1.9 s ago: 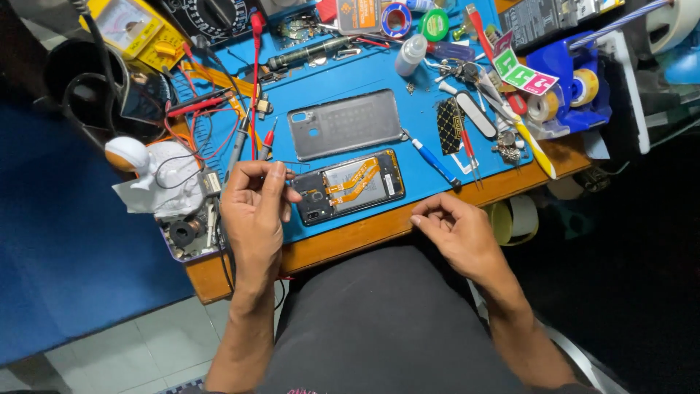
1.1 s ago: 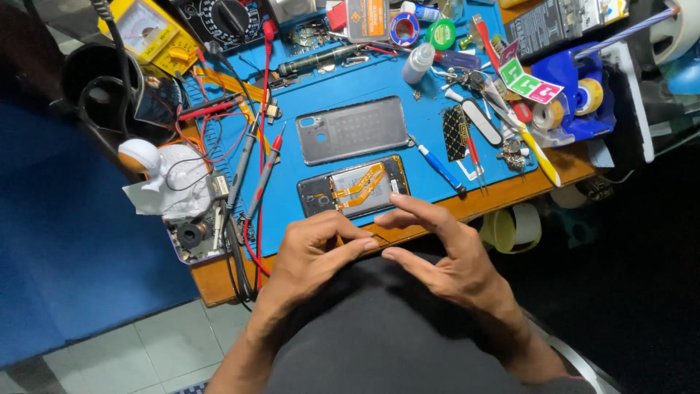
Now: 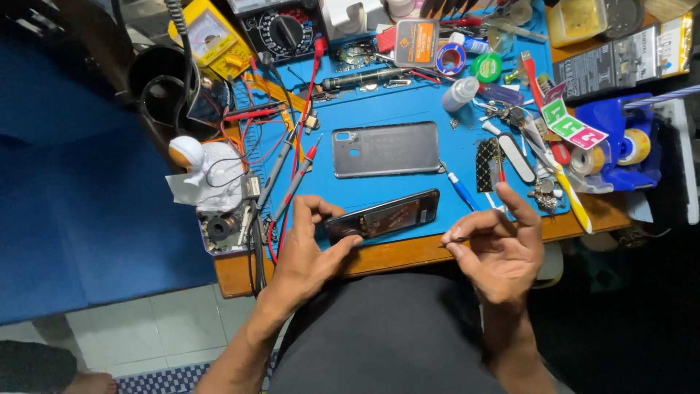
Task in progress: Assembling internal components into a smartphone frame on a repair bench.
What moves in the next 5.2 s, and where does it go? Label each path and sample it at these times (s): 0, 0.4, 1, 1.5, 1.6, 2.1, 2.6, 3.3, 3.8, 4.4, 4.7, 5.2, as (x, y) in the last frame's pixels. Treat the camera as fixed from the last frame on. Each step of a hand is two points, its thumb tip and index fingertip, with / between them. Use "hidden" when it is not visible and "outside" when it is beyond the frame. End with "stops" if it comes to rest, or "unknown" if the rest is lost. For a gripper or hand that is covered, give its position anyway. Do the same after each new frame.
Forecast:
black smartphone with exposed back: (382, 218) (402, 216) (406, 211) (395, 204) (404, 203) (392, 171) (389, 166) (362, 190) (367, 183) (391, 168) (385, 166) (385, 164)
small thin dark strip: (446, 244) (463, 245) (459, 207) (453, 206) (454, 205) (454, 199) (459, 200) (421, 256) (424, 242) (452, 207) (443, 208) (441, 207)
left hand: (353, 237)/(324, 211) (370, 223)/(337, 182) (387, 196)/(384, 183) (390, 250)/(378, 249) (399, 255)/(396, 254) (406, 237)/(413, 224) (361, 242)/(414, 222) (337, 166)/(384, 119) (336, 153)/(413, 127) (401, 166)/(381, 130) (401, 167)/(371, 136) (399, 170)/(368, 133)
right hand: (445, 248)/(507, 181) (468, 248)/(543, 184) (470, 209)/(526, 149) (465, 206)/(509, 149) (466, 207)/(507, 151) (472, 197)/(481, 160) (478, 197)/(490, 161) (428, 262)/(461, 214) (433, 248)/(467, 205) (451, 212)/(479, 176) (444, 212)/(473, 175) (441, 213)/(473, 179)

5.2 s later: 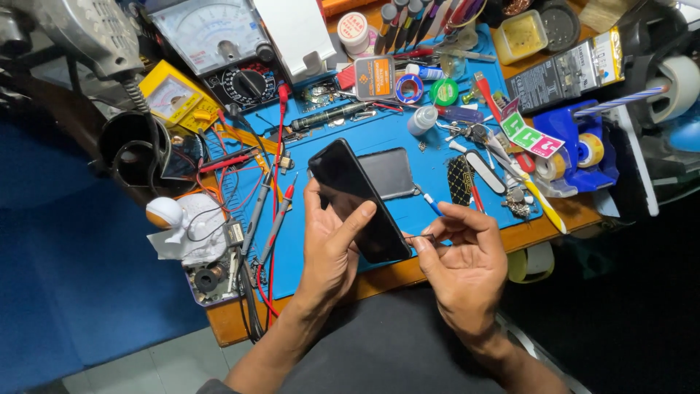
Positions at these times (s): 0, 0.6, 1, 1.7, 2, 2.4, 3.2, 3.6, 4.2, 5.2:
black smartphone with exposed back: (359, 201) (351, 210) (341, 212) (339, 210) (337, 210) (338, 207) (334, 213) (340, 216) (350, 214) (338, 205)
small thin dark strip: (417, 236) (408, 243) (400, 246) (398, 238) (404, 235) (395, 239) (397, 242) (390, 253) hidden hidden
left hand: (372, 206)/(339, 172) (378, 220)/(331, 174) (374, 221)/(325, 180) (372, 217)/(318, 170) (375, 208)/(326, 179) (374, 208)/(328, 177) (370, 213)/(326, 176) (377, 222)/(330, 178) (382, 231)/(336, 174) (365, 218)/(314, 154)
right hand: (418, 242)/(442, 207) (405, 250)/(428, 212) (402, 252)/(427, 213) (405, 238)/(421, 207) (419, 224)/(417, 201) (401, 236)/(410, 202) (404, 235)/(416, 201) (396, 251)/(402, 212) (422, 256)/(420, 223) (475, 263)/(485, 260)

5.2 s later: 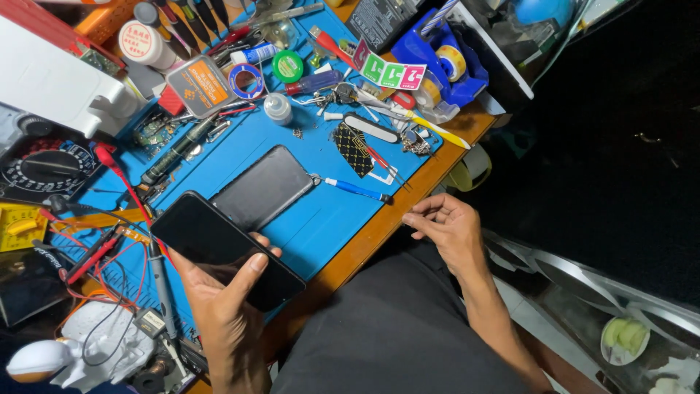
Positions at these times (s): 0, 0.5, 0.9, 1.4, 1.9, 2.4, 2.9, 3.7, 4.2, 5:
black smartphone with exposed back: (229, 251) (162, 291) (156, 325) (155, 330) (268, 276) (265, 252) (288, 221) (265, 250) (248, 288) (55, 239)
gray and black analog multimeter: (35, 142) (35, 142) (35, 142) (35, 142) (35, 142) (35, 142) (35, 142) (35, 142) outside (7, 143)
left hand: (262, 251)/(174, 210) (185, 294)/(109, 259) (158, 342)/(113, 268) (114, 362)/(188, 239) (225, 239)/(338, 280) (280, 255)/(296, 225) (289, 272)/(284, 230) (253, 281)/(262, 266) (223, 302)/(231, 302) (126, 260)/(1, 277)
right hand: (404, 218)/(412, 210) (432, 181)/(445, 170) (289, 231)/(267, 200) (265, 235)/(216, 181) (309, 223)/(295, 215) (323, 273)/(315, 254) (334, 231)/(339, 236) (305, 212)/(296, 207) outside outside

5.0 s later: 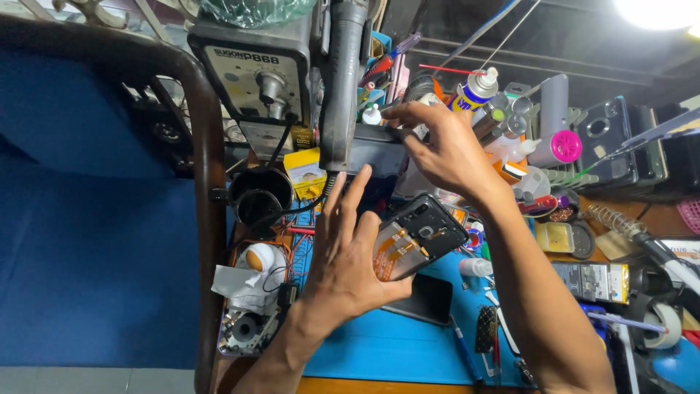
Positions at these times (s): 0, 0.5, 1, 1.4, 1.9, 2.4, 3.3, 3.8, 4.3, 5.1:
black smartphone with exposed back: (409, 244) (419, 222) (415, 243) (417, 256) (416, 263) (414, 262) (414, 265) stops
gray and black analog multimeter: (366, 164) (378, 168) (381, 177) (380, 180) (379, 186) stops
yellow glue tube with white cap: (372, 117) (372, 117) (372, 117) (372, 117) (372, 117) (380, 115) (377, 116) (400, 115) (422, 116) hidden
left hand: (410, 278)/(377, 235) (413, 261)/(393, 220) (404, 278)/(392, 238) (392, 286)/(389, 249) (388, 294)/(388, 254) (388, 296)/(386, 257) (389, 300)/(387, 259) (392, 303)/(389, 260) (391, 298)/(390, 261) (398, 304)/(385, 259)
right hand: (409, 134)/(383, 118) (439, 142)/(396, 122) (419, 120)/(400, 111) (394, 137)/(389, 128) (399, 130)/(409, 137) (389, 145)/(398, 133) (388, 118)/(398, 123) (438, 123)/(431, 113) (448, 100)/(440, 92) (382, 143)/(375, 137)

